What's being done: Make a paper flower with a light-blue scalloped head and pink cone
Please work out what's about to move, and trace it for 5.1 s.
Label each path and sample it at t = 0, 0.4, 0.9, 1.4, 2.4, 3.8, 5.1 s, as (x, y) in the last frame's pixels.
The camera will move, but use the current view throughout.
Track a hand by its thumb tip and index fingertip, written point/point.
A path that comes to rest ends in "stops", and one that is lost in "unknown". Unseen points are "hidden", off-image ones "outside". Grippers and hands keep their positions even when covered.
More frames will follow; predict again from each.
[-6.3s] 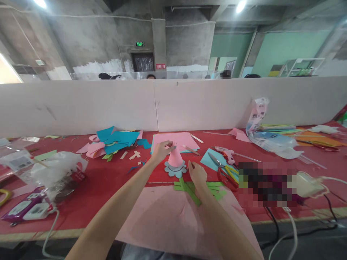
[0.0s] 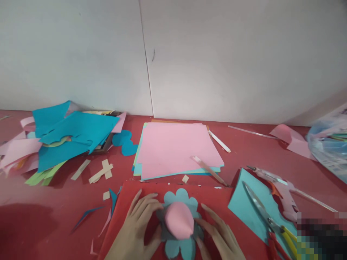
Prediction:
pink paper cone: (179, 220) (179, 220) (179, 220) (188, 219) (169, 139) stops
light-blue scalloped paper flower head: (179, 222) (179, 226) (179, 226) (179, 226) (179, 226) (180, 221) (180, 213)
left hand: (154, 225)/(163, 210) (153, 225)/(162, 205) (166, 236)/(170, 203) (175, 203)/(178, 198) (169, 148)/(166, 134) (160, 213)/(161, 198) (168, 200)/(165, 182)
right hand: (202, 240)/(197, 220) (203, 237)/(197, 219) (209, 235)/(201, 221) (204, 236)/(198, 220) (204, 238)/(196, 222) (205, 237)/(199, 221) (196, 212)/(199, 194)

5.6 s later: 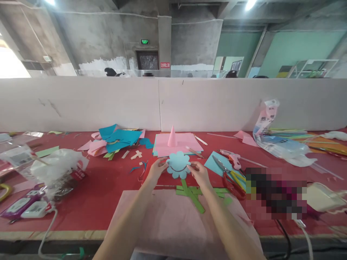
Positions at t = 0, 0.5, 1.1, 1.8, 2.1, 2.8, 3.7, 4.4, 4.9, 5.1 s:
left hand: (169, 162)/(168, 158) (169, 160)/(169, 160) (173, 165)/(171, 158) (176, 166)/(175, 166) (174, 163)/(175, 167) (177, 170)/(177, 170) (179, 170)/(179, 172) (174, 163)/(176, 166) (177, 168)/(179, 166) (181, 174)/(185, 171)
right hand: (189, 164)/(190, 164) (191, 163)/(189, 162) (188, 164)/(190, 167) (185, 167)/(185, 162) (185, 167)/(185, 168) (185, 168)/(186, 167) (183, 169)/(185, 170) (188, 164)/(189, 167) (180, 172)/(177, 164) (183, 168)/(181, 166)

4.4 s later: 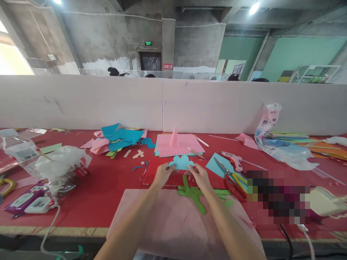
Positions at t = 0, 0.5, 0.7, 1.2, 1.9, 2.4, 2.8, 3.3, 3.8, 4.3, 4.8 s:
light-blue scalloped paper flower head: (181, 163) (178, 159) (184, 162) (179, 164) (180, 165) (180, 165) (179, 168) (178, 169) (182, 170) (181, 171) (187, 166)
left hand: (175, 164)/(177, 167) (179, 169)/(180, 167) (182, 175)/(186, 172) (176, 166)/(175, 165) (175, 164)/(176, 170) (175, 166)/(172, 170) (175, 166)/(173, 167) (172, 164)/(172, 167) (175, 167)/(174, 169) (176, 167)/(175, 169) (178, 167)/(178, 169)
right hand: (190, 166)/(190, 169) (182, 173)/(179, 165) (185, 170)/(182, 167) (185, 169)/(185, 172) (188, 167)/(187, 172) (187, 168)/(189, 174) (185, 170)/(187, 176) (186, 169)/(187, 175) (192, 165)/(191, 167) (191, 166)/(190, 170) (198, 163)/(196, 166)

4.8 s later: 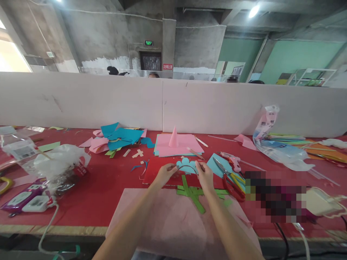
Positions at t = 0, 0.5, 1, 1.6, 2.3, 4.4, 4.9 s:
light-blue scalloped paper flower head: (187, 166) (181, 164) (180, 162) (182, 165) (179, 162) (178, 138) (177, 131)
red and yellow handled scissors: (229, 175) (229, 175) (229, 175) (229, 175) (225, 173) (198, 166) (197, 167)
left hand: (177, 166)/(178, 169) (176, 166)/(177, 168) (175, 165)/(175, 168) (177, 166)/(177, 169) (174, 164)/(174, 167) (180, 142)/(183, 145) (179, 135)/(181, 136)
right hand: (198, 163)/(195, 166) (193, 164)/(191, 167) (199, 161)/(195, 167) (194, 164)/(196, 169) (229, 170)/(228, 172) (194, 162)/(193, 160) unknown

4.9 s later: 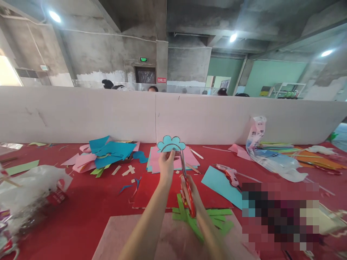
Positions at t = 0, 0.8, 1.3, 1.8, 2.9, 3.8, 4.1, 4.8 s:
light-blue scalloped paper flower head: (171, 144) (178, 156) (179, 156) (179, 156) (175, 156) (178, 157) (178, 156) (184, 161)
red and yellow handled scissors: (193, 185) (192, 189) (193, 190) hidden (190, 193) (191, 193) (191, 194) (193, 193)
left hand: (173, 149)/(175, 150) (182, 162)/(183, 161) (182, 162)/(184, 161) (181, 162)/(184, 162) (178, 161)/(180, 161) (178, 161)/(180, 164) (177, 161)/(180, 164) (182, 166)/(186, 170)

